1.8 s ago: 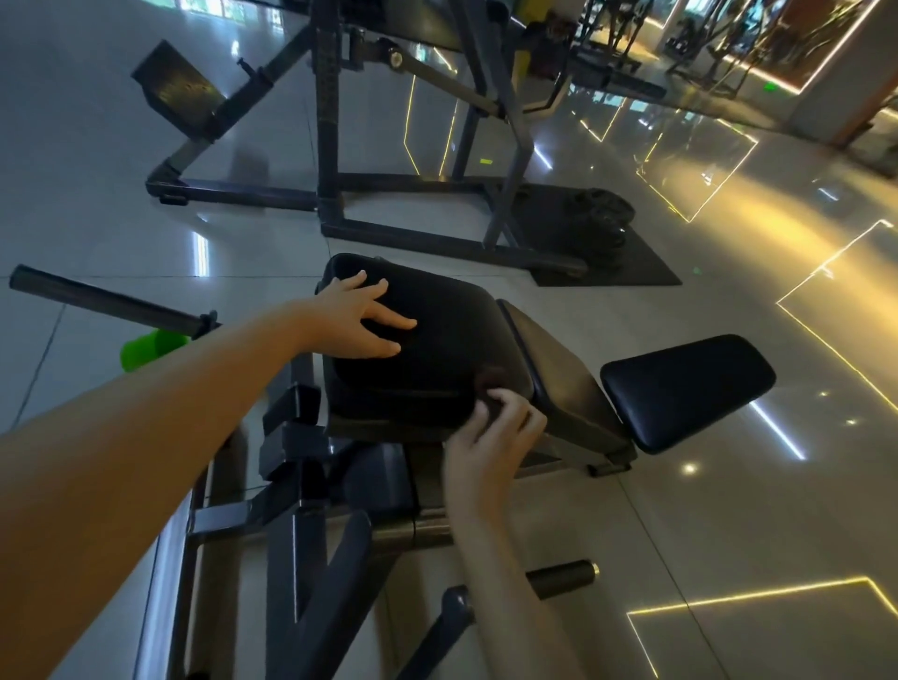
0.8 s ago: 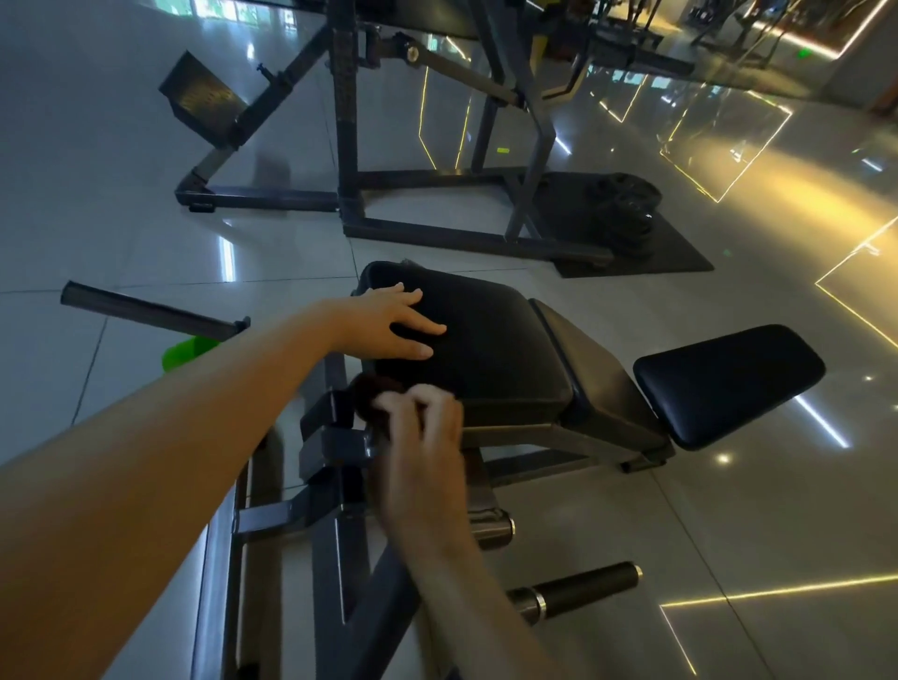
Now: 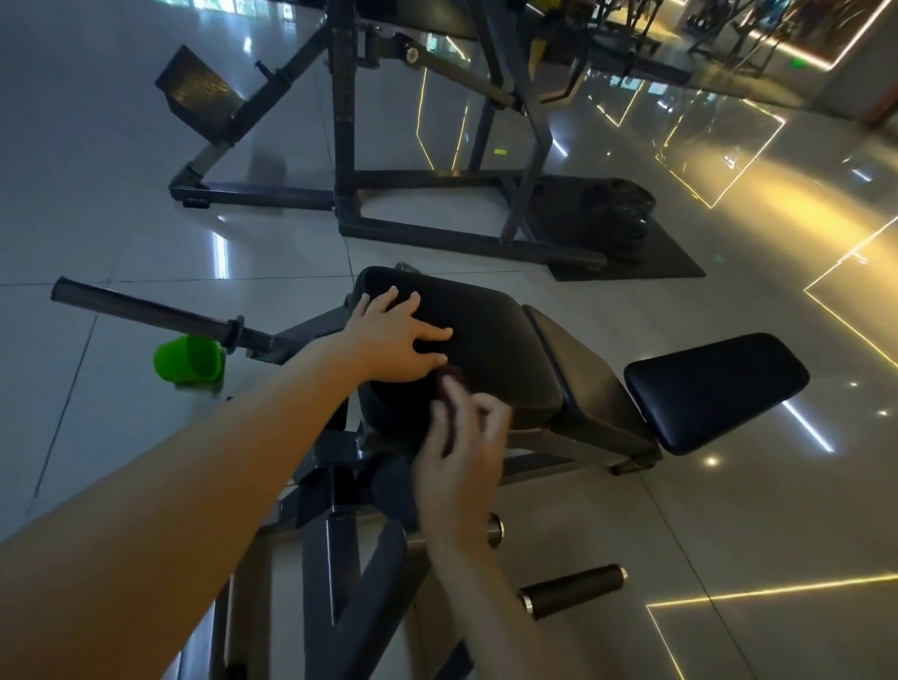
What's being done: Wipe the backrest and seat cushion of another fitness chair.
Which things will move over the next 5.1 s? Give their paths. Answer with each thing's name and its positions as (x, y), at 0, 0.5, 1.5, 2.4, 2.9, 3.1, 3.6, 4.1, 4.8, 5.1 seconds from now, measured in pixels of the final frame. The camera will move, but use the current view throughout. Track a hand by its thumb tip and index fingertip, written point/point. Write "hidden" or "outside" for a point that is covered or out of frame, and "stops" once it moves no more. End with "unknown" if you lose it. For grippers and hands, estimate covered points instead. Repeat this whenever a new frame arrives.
dark brown cleaning cloth: (449, 388) (565, 408) (610, 428) (623, 433) (616, 435) (635, 440) (620, 444) (617, 438) (617, 432) (627, 434)
left hand: (444, 354)/(452, 325) (438, 350)/(464, 326) (598, 405)/(602, 371) (639, 413)/(629, 396) (599, 407)/(607, 398) (602, 415)/(608, 408) (601, 416)/(605, 413) (594, 409)/(603, 411) (591, 383)/(615, 349) (592, 380)/(611, 343)
right hand: (445, 405)/(453, 376) (559, 412)/(578, 394) (615, 429)/(630, 408) (613, 431)/(623, 423) (612, 431)/(619, 425) (635, 438)/(640, 434) (615, 440)/(617, 438) (614, 433)/(614, 428) (616, 431)/(616, 430) (627, 429)/(623, 428)

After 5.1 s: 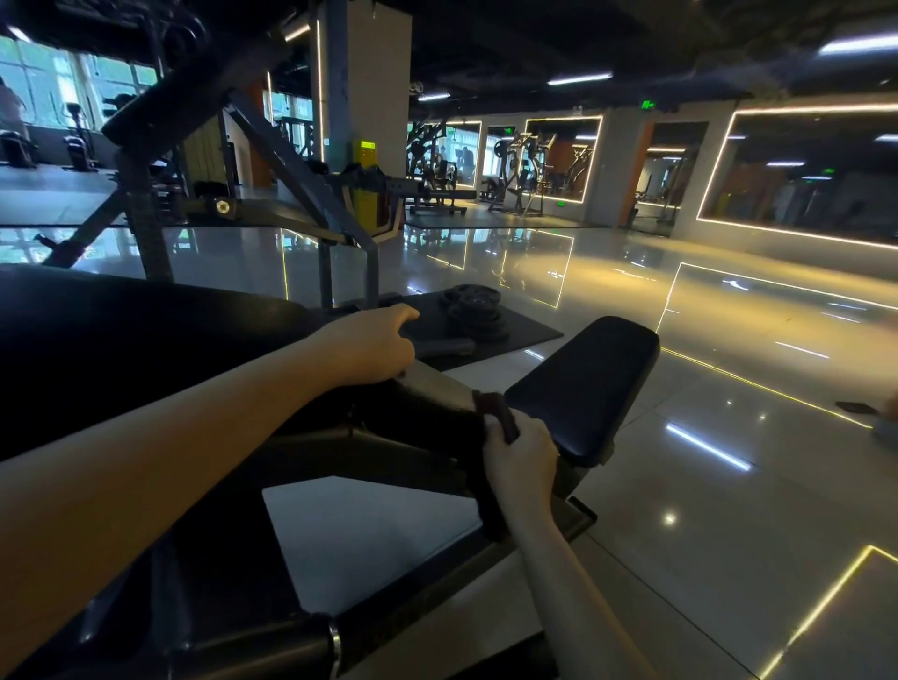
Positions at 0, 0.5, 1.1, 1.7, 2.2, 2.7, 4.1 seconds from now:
dark brown cleaning cloth: (492, 421) (501, 425) (403, 369) (406, 391) (496, 448) (521, 434) (542, 461)
left hand: (404, 347)/(418, 305) (411, 345)/(413, 308) (398, 260)/(407, 298) (391, 266)/(414, 305) (457, 389)/(460, 395) (461, 392)/(466, 396) (511, 443)/(499, 423)
right hand: (487, 412)/(486, 417) (497, 419)/(494, 423) (386, 370)/(388, 358) (402, 387)/(408, 358) (488, 448)/(483, 423) (515, 428)/(515, 421) (536, 456)/(539, 433)

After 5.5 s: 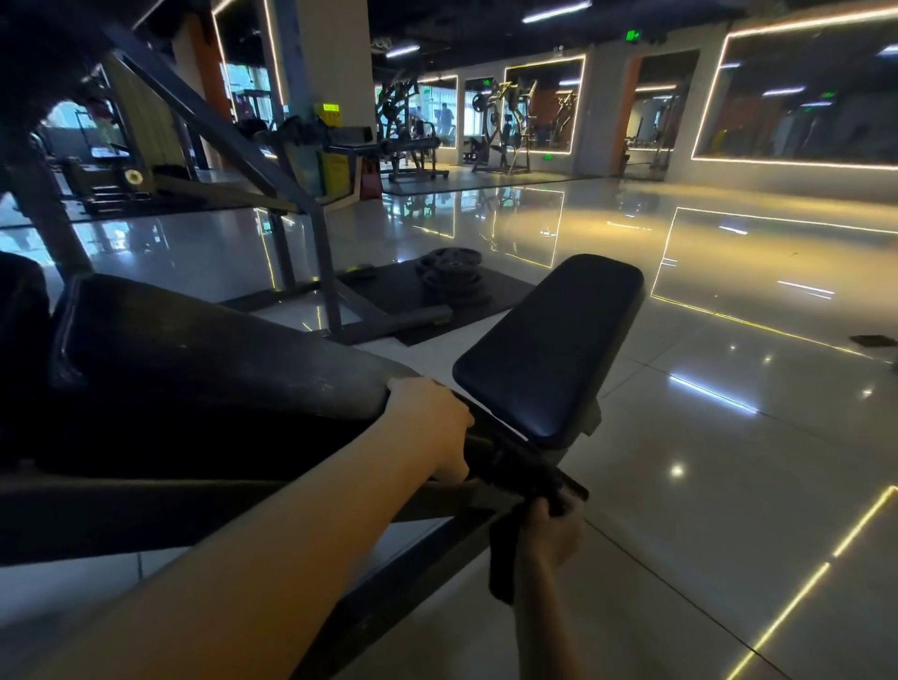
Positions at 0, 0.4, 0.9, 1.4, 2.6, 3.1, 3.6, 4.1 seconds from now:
dark brown cleaning cloth: (533, 491) (518, 477) (520, 462) (595, 428) (611, 312) (604, 340) (595, 370) (594, 368)
left hand: (463, 455)/(470, 416) (466, 453)/(472, 419) (469, 453)/(476, 420) (475, 461)/(478, 417) (487, 456)/(496, 423) unknown
right hand: (541, 489)/(548, 488) (517, 476)/(525, 464) (517, 466)/(522, 457) (596, 417)/(607, 408) (634, 328)/(603, 306) unknown

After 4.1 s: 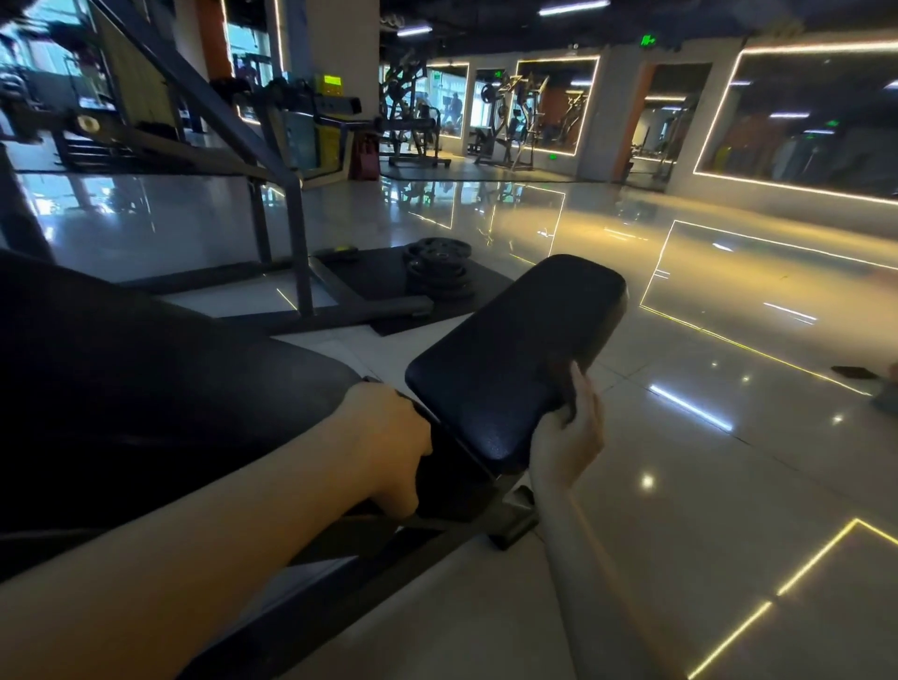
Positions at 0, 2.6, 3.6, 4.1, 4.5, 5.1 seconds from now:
dark brown cleaning cloth: (561, 388) (461, 388) (487, 407) (559, 309) (546, 327) (494, 425)
left hand: (419, 485)/(431, 448) (406, 497)/(430, 453) (422, 488)/(461, 438) (423, 488)/(458, 440) (418, 487)/(450, 445) (423, 493)/(419, 460)
right hand: (564, 416)/(573, 368) (443, 391)/(442, 374) (422, 391)/(423, 384) (583, 271)/(582, 265) (490, 306)/(487, 301) (414, 394)/(422, 400)

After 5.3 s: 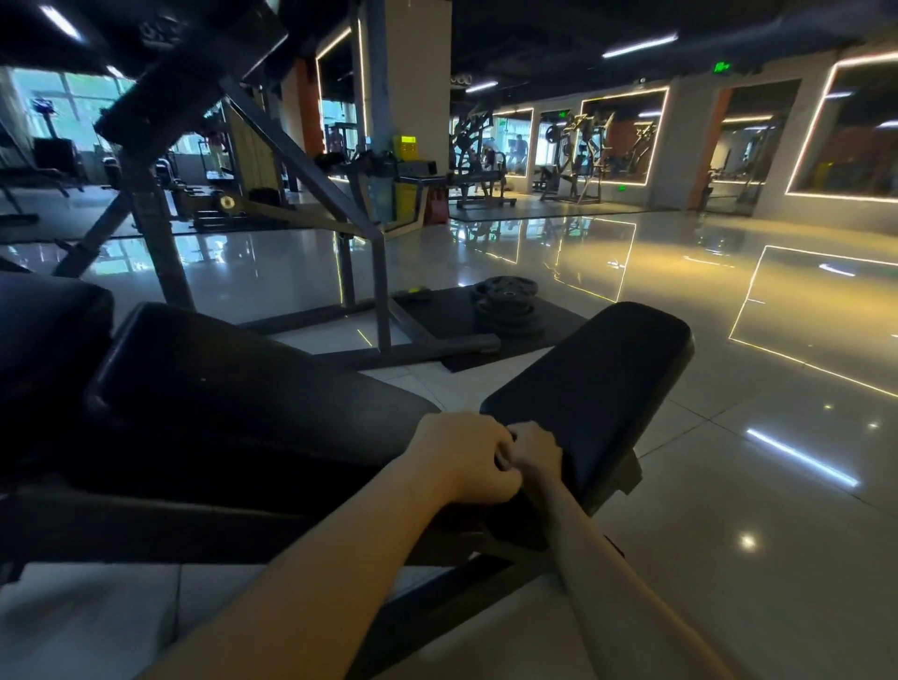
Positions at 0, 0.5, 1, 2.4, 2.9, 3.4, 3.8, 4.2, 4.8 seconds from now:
dark brown cleaning cloth: (508, 451) (475, 427) (404, 396) (437, 421) (201, 300) (307, 343) (448, 417) (237, 349) (77, 301)
left hand: (516, 472)/(507, 465) (255, 438)/(283, 385) (99, 405)/(187, 358) (73, 316)/(151, 284) (90, 324)/(149, 273) (80, 334)/(160, 289) (83, 324)/(159, 291) (82, 282)/(146, 257) outside
right hand: (493, 430)/(508, 454) (471, 424)/(473, 440) (391, 390)/(401, 409) (436, 414)/(459, 428) (185, 276)/(199, 297) (306, 341)/(316, 359) (450, 408)/(463, 428) (217, 327)/(233, 348) (43, 301)/(82, 290)

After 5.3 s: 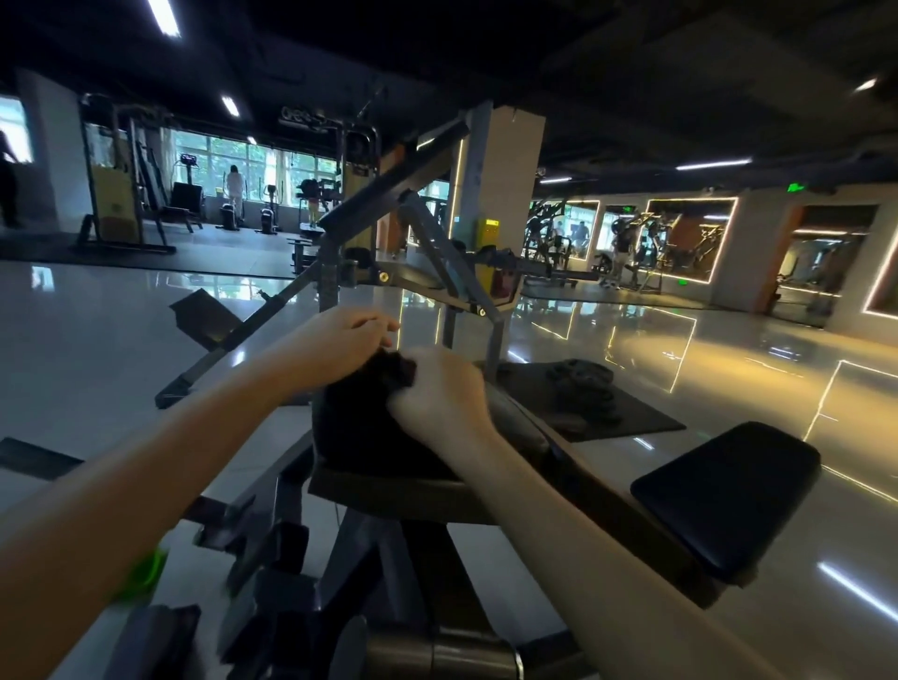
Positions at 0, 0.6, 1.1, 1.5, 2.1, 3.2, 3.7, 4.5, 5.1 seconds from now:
dark brown cleaning cloth: (389, 373) (502, 389) (345, 348) (467, 368) (357, 343) (533, 419) (443, 426) (574, 438) (591, 441)
left hand: (386, 319)/(402, 327) (390, 341)/(406, 337) (358, 284)/(376, 301) (381, 312)/(397, 317) (351, 310)/(373, 323) (398, 437)/(421, 402) (398, 440)/(420, 413) (481, 435)/(491, 396) (573, 455)/(556, 425)
right hand: (388, 378)/(391, 376) (509, 391)/(508, 407) (318, 342)/(336, 330) (467, 371)/(483, 372) (349, 338)/(352, 338) (524, 418)/(532, 401) (428, 425)/(437, 401) (562, 434)/(570, 421) (572, 438)/(573, 452)

